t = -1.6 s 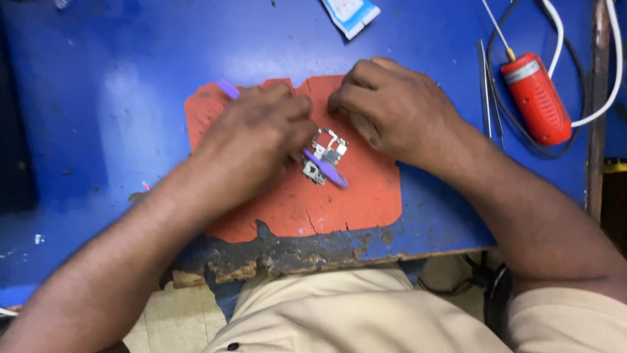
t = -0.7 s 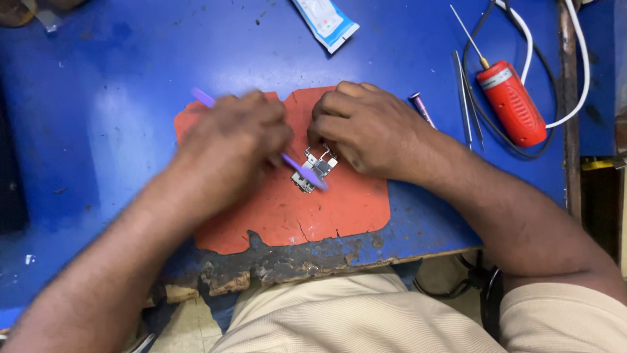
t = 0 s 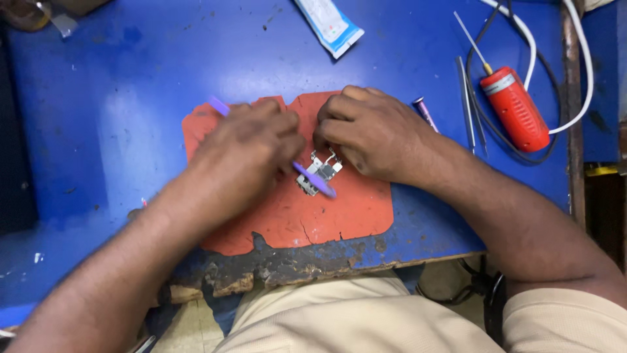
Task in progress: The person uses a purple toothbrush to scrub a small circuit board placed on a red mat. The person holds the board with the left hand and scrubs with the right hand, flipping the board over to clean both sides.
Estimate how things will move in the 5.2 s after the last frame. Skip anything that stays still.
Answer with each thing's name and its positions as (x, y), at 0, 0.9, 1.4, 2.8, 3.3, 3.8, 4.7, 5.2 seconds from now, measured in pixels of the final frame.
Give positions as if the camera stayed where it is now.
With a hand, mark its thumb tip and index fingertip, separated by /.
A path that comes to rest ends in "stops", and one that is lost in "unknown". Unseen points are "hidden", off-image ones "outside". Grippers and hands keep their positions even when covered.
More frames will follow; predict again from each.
purple toothbrush: (272, 147) (266, 142) (274, 151) (261, 135) (268, 138) (281, 151) (259, 140) (263, 147)

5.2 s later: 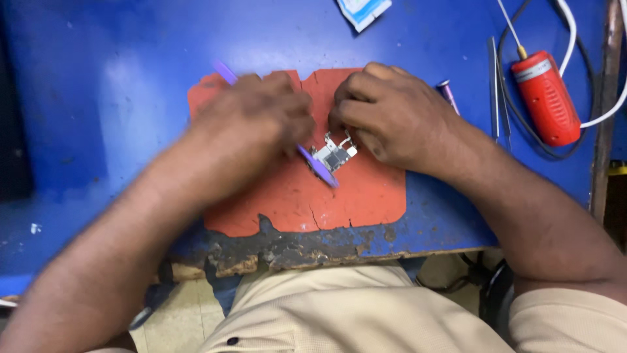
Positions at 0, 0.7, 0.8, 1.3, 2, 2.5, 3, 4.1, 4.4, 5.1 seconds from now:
purple toothbrush: (276, 125) (281, 126) (280, 129) (291, 133) (273, 110) (279, 112) (292, 123) (298, 127) (293, 123) (282, 117)
left hand: (291, 142)/(293, 138) (296, 142)/(308, 138) (293, 142)/(300, 137) (297, 143)/(297, 143) (295, 134)/(294, 133) (298, 129)/(302, 128) (307, 135)/(311, 132) (308, 138)/(306, 134) (305, 139)/(306, 137) (301, 134)/(304, 132)

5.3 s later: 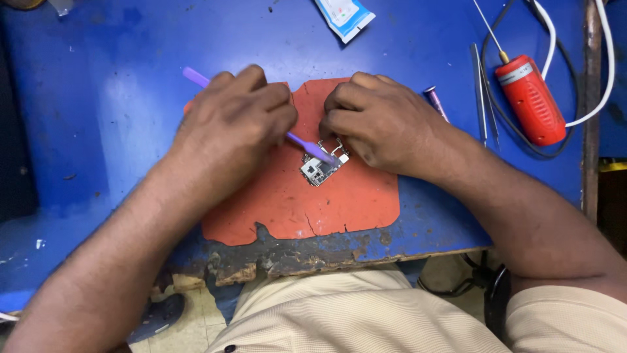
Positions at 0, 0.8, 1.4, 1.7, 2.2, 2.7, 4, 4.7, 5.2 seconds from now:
purple toothbrush: (261, 118) (267, 129) (259, 123) (255, 123) (258, 129) (263, 133) (269, 142) (253, 121) (252, 111)
left hand: (291, 140)/(287, 135) (284, 150)/(286, 148) (282, 143)/(281, 142) (282, 144)/(277, 141) (281, 152)/(276, 154) (279, 150)/(282, 147) (280, 156)/(287, 151) (285, 141)/(284, 137) (291, 133)/(283, 129)

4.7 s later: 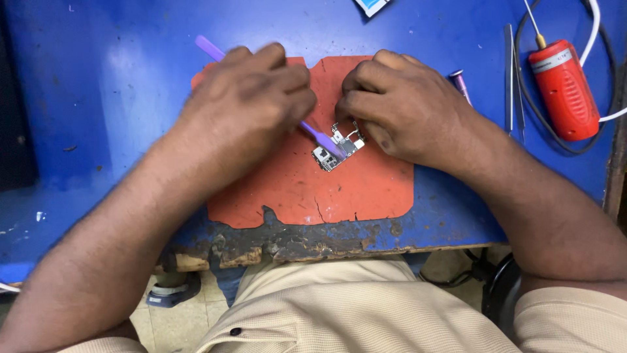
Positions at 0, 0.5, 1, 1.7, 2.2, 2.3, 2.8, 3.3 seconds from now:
purple toothbrush: (270, 98) (270, 87) (284, 99) (289, 113) (276, 96) (295, 123) (288, 111) (275, 108)
left hand: (304, 122)/(303, 117) (310, 114)/(302, 109) (303, 119)/(308, 116) (304, 134)/(309, 128) (305, 125)/(308, 120) (309, 130)/(315, 126) (297, 134)/(306, 130) (304, 131)/(304, 128)

